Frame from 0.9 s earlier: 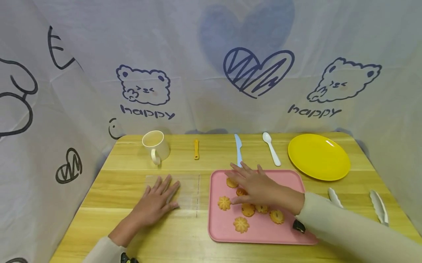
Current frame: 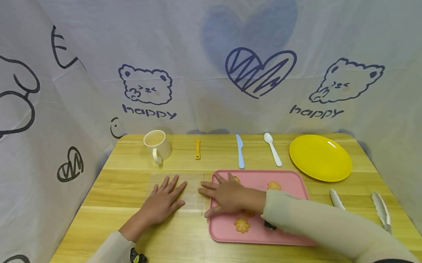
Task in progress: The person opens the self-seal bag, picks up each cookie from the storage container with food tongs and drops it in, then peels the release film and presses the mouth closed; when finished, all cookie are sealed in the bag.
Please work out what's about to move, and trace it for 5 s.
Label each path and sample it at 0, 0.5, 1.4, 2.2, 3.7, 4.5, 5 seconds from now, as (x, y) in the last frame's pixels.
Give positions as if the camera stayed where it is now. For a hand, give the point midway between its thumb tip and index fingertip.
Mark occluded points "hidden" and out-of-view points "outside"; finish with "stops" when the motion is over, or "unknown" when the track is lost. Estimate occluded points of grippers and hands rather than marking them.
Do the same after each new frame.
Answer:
left hand: (185, 188) (182, 187) (175, 187) (172, 180) (168, 187) (162, 181) (164, 182)

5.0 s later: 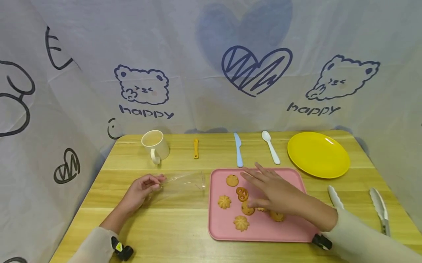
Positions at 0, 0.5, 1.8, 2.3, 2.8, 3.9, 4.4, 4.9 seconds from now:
white-tipped metal food tongs: (368, 214) (368, 214) (368, 214) (365, 225) (365, 222) (322, 198) (302, 193) (298, 192)
right hand: (240, 186) (260, 187) unknown

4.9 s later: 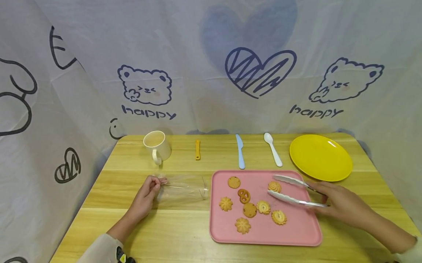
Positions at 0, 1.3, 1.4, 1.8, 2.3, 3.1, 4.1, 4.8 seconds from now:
white-tipped metal food tongs: (305, 194) (284, 187) (278, 186) (253, 187) (234, 185) (226, 181) (206, 187) (206, 190)
swirl butter cookie: (274, 187) (253, 183) (247, 183) (223, 186) (205, 187) (200, 184) (179, 192) (178, 194)
left hand: (161, 182) (161, 181) (161, 181) (161, 181) (161, 182) (162, 182) (170, 184) (172, 187)
right hand: (299, 192) (279, 186) (273, 185) (249, 184) (230, 183) (222, 178) (203, 185) (203, 187)

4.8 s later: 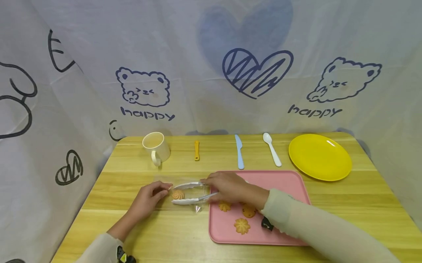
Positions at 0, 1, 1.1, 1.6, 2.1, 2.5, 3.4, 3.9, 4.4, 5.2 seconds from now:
white-tipped metal food tongs: (204, 191) (238, 188) (242, 187) (254, 184) (255, 183) (255, 184) (254, 183) (247, 184) (232, 189) (212, 191)
round chocolate-speckled cookie: (233, 183) (233, 183) (233, 183) (233, 183) (233, 183) (233, 183) (232, 182) (224, 184) (208, 190) (190, 194)
right hand: (202, 188) (236, 185) (240, 185) (250, 181) (251, 180) (251, 181) (250, 181) (243, 182) (229, 187) (211, 189)

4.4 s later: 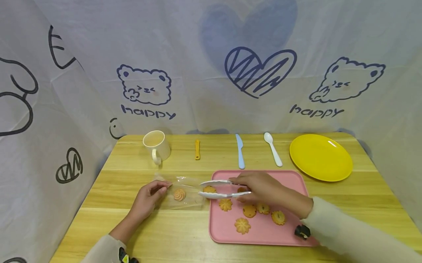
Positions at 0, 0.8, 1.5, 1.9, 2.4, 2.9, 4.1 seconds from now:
white-tipped metal food tongs: (233, 188) (213, 190) (207, 191) (209, 191) (213, 192) (227, 191) (254, 196)
round chocolate-speckled cookie: (209, 190) (191, 193) (185, 194) stops
right hand: (230, 187) (212, 188) (205, 189) (207, 189) (213, 189) (225, 188) (249, 193)

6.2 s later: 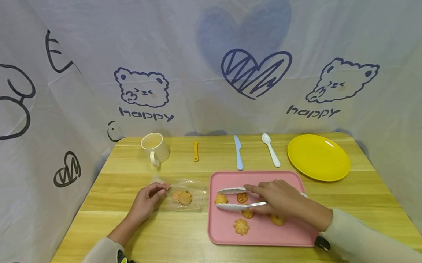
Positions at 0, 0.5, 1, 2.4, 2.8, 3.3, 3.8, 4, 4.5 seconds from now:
white-tipped metal food tongs: (251, 197) (240, 194) (226, 192) (208, 191) (216, 192) (231, 193) (249, 194) (255, 194) (266, 195)
flower-shaped cookie: (221, 199) (211, 195) (197, 195) (179, 194) stops
right hand: (243, 195) (234, 191) (219, 190) (204, 188) (211, 190) (226, 191) (242, 192) (248, 192) (258, 192)

